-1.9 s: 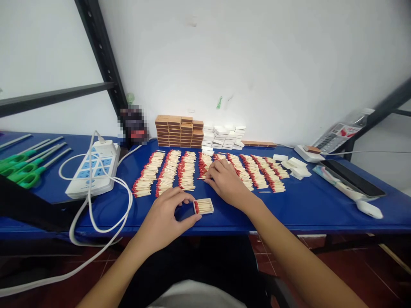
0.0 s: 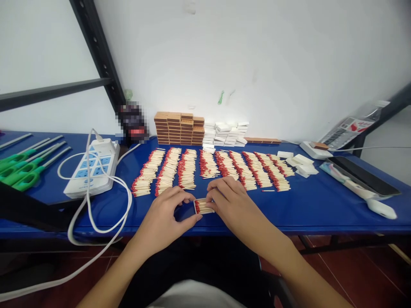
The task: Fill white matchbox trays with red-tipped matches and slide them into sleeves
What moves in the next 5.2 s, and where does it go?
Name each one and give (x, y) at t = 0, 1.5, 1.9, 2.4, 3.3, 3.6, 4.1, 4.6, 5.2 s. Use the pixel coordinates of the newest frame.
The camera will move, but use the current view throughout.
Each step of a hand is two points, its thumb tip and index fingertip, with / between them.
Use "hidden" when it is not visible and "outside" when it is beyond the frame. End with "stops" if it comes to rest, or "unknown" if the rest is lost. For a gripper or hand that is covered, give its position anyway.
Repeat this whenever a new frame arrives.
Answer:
red-tipped match: hidden hidden (210, 178) (211, 182) (204, 203) hidden hidden hidden hidden
right hand: (206, 200)/(207, 201) (212, 180)/(208, 179) (212, 179)/(209, 178) (212, 180)/(212, 183) (205, 199)/(205, 201) (211, 190)/(209, 194) (213, 176)/(213, 179) stops

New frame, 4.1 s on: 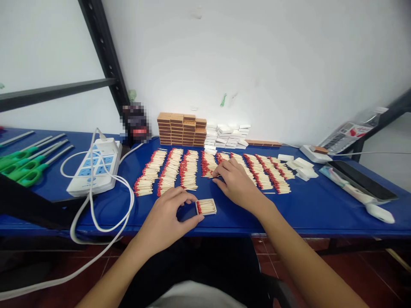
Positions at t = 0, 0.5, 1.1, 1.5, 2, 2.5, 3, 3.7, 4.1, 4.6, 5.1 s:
red-tipped match: hidden (211, 180) (212, 180) (205, 204) hidden hidden hidden hidden hidden hidden hidden
red-tipped match: hidden hidden hidden hidden hidden hidden hidden (209, 181) (206, 204) (206, 205) hidden
right hand: (215, 177)/(214, 180) (211, 177)/(212, 181) (214, 178)/(214, 181) (209, 205)/(209, 207) (209, 208)/(206, 211) (217, 175)/(217, 180) (214, 175)/(215, 181) (214, 180)/(214, 184) (215, 202)/(212, 208) (211, 206)/(210, 210) (218, 175)/(219, 180)

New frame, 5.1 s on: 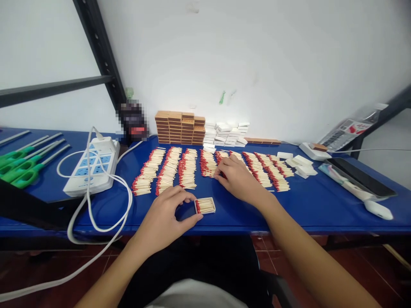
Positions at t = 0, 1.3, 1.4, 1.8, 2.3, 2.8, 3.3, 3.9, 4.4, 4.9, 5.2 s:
red-tipped match: hidden (209, 197) (207, 202) (204, 205) hidden hidden hidden hidden hidden hidden hidden
right hand: (217, 174)/(218, 179) (212, 195)/(215, 197) (211, 201)/(212, 202) (206, 199)/(206, 203) (216, 176)/(215, 180) (213, 177)/(215, 181) (211, 177)/(211, 179) (211, 176)/(210, 176) (214, 173)/(212, 175) (212, 175)/(212, 179) (211, 177)/(211, 179)

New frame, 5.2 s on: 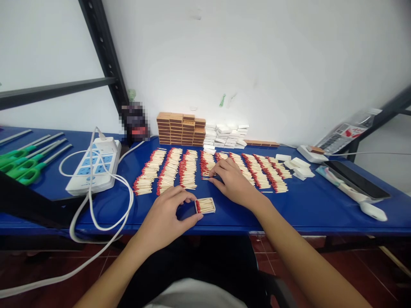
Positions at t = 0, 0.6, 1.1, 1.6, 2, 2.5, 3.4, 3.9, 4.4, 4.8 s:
brown matchbox sleeve: (200, 120) (200, 120) (200, 120) (200, 120) (200, 120) (200, 120) (198, 119) (197, 119) (231, 191) (230, 205)
red-tipped match: (208, 179) (209, 195) (206, 202) hidden hidden hidden hidden hidden hidden hidden
right hand: (211, 177)/(211, 179) (213, 191)/(213, 195) (210, 201)/(208, 205) (207, 201)/(204, 205) (220, 186)/(220, 191) (264, 144)/(270, 152) (192, 129)/(192, 123) (194, 124)/(192, 123) (240, 197)/(232, 195) (229, 214)/(225, 197)

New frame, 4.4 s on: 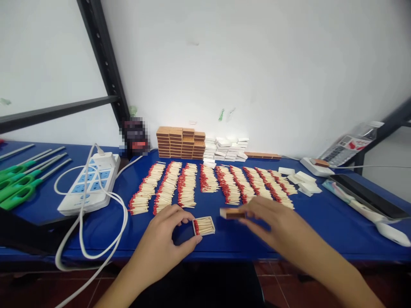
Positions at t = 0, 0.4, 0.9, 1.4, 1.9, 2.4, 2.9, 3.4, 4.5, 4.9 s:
white matchbox tray: (204, 226) (208, 228) (208, 227) (209, 233) (206, 270) (247, 200) (264, 150) (252, 152) stops
brown matchbox sleeve: (233, 213) (233, 229) (232, 229) (233, 234) (209, 270) (249, 200) (264, 150) (252, 152) stops
left hand: (196, 233)/(194, 224) (198, 232)/(197, 223) (199, 235)/(197, 224) (202, 242)/(197, 226) outside/(203, 245) (203, 257)/(201, 237) (197, 247)/(199, 239) (198, 245)/(200, 239) stops
right hand: (243, 217)/(234, 214) (232, 236)/(227, 216) (231, 240)/(230, 222) (231, 245)/(231, 227) (207, 288)/(203, 253) (244, 210)/(244, 192) (259, 151)/(264, 147) (253, 162)/(255, 157) (244, 160)/(251, 155) (245, 160)/(251, 155)

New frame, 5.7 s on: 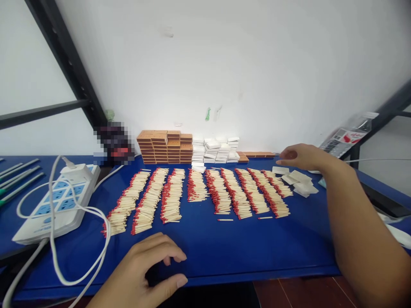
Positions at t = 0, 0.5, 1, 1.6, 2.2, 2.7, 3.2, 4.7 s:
white matchbox tray: (281, 170) (278, 161) (198, 253) (201, 256) (201, 256) (199, 254) (199, 256) (197, 262)
red-tipped match: (225, 220) (225, 220) (224, 218) (223, 217) (223, 215) (207, 241) (202, 260) (201, 267)
left hand: (180, 270)/(183, 264) (181, 268)/(184, 263) (183, 273)/(188, 241) (187, 266)/(192, 249) (193, 269)/(191, 245) (189, 261)/(190, 244) (189, 264)/(189, 247) (189, 268)/(189, 252)
right hand: (276, 163)/(281, 160) (272, 163)/(275, 158) (198, 273)/(189, 243) (229, 216)/(231, 222) (227, 214)/(229, 219) (215, 238)/(217, 246) (229, 236)/(227, 241) (212, 254)/(210, 262)

